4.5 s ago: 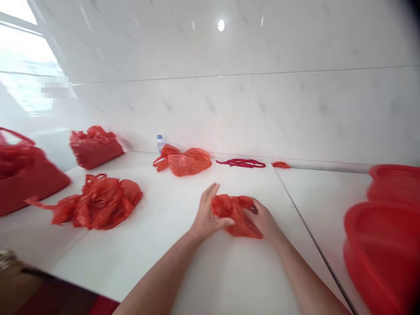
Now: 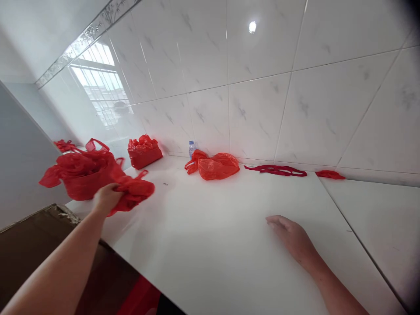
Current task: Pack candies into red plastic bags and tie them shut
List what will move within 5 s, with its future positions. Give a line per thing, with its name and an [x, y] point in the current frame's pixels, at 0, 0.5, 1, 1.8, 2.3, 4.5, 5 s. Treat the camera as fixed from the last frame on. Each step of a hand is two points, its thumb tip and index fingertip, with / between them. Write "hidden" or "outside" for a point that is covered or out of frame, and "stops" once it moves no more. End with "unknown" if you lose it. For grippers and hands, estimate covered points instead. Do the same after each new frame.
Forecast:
open orange-red bag of spare bags: [219, 166] [219, 166] [219, 166] [227, 164] [246, 177] stops
thin red plastic bag: [196, 160] [196, 160] [196, 160] [196, 160] [196, 160] hidden [255, 232]
right hand: [272, 222]/[266, 221] [272, 223]/[266, 220] [273, 224]/[266, 220] [280, 214]/[273, 215] [278, 214]/[272, 216] unknown

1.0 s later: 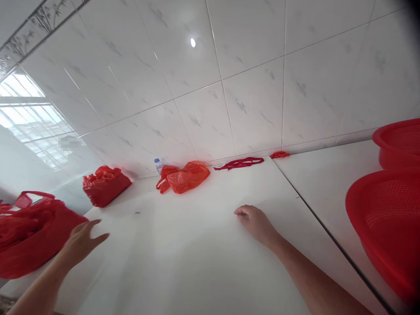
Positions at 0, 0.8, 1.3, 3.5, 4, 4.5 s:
open orange-red bag of spare bags: [189, 177] [195, 173] [215, 180] stops
thin red plastic bag: [167, 176] [167, 176] [167, 176] hidden [241, 228] [236, 219]
left hand: [103, 231]/[101, 221] [189, 184]/[179, 178] [174, 186]/[168, 183] [224, 209]/[228, 202] [230, 220]/[228, 211] [226, 220]/[224, 217]
right hand: [241, 217]/[235, 215] [244, 206]/[240, 208] [242, 206]/[239, 209] unknown

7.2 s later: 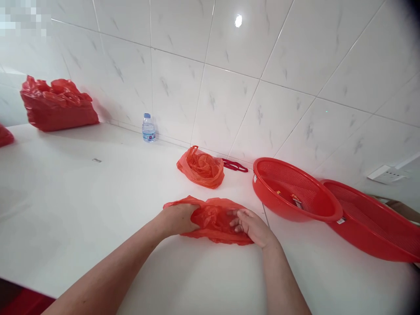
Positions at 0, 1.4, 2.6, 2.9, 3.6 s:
thin red plastic bag: [211, 220] [217, 222] [209, 216] [211, 208] [208, 203]
round red plastic colander: [295, 192] [295, 192] [295, 192] [289, 189] [313, 215]
right hand: [238, 211]/[232, 212] [234, 208]/[231, 213] [258, 202]/[254, 201] [282, 192]/[285, 183] [288, 266]/[281, 245]

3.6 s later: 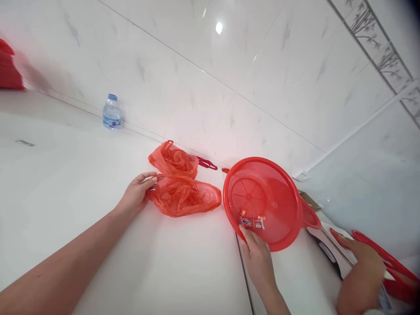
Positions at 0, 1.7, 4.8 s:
round red plastic colander: [261, 203] [263, 218] [263, 218]
handful of red and black wrapped candies: [253, 223] [270, 230] [183, 199]
right hand: [244, 240]/[240, 226] [270, 228]/[271, 228] unknown

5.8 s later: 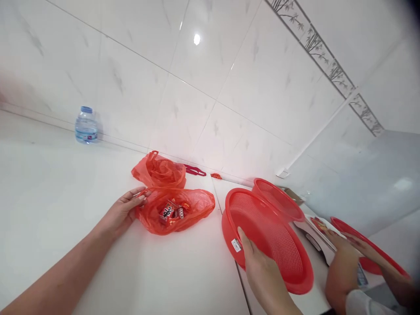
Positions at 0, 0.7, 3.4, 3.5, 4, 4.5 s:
thin red plastic bag: [175, 210] [175, 211] [185, 214] [183, 217] [179, 213] [181, 212]
round red plastic colander: [266, 239] [258, 226] [246, 190] stops
left hand: [145, 198]/[145, 189] [147, 199]/[147, 189] [169, 186]/[172, 189] [166, 188]/[171, 192] [158, 190]/[163, 196] [162, 192]/[165, 196]
right hand: [255, 262]/[240, 231] [259, 254]/[248, 250] [215, 189]/[202, 190] [222, 193]/[204, 188] [201, 196]/[194, 196] [219, 193]/[208, 192]

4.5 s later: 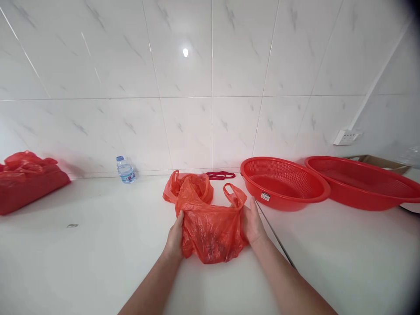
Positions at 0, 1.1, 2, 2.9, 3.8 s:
thin red plastic bag: [211, 229] [213, 244] [217, 246] [215, 250] [221, 251]
left hand: [187, 212]/[193, 214] [210, 221]/[212, 224] [202, 216]/[207, 221] [202, 216]/[206, 219] [207, 222]/[209, 227]
right hand: [248, 198]/[236, 199] [213, 222]/[208, 213] [224, 216]/[212, 209] [212, 228]/[209, 211] [225, 215]/[223, 212]

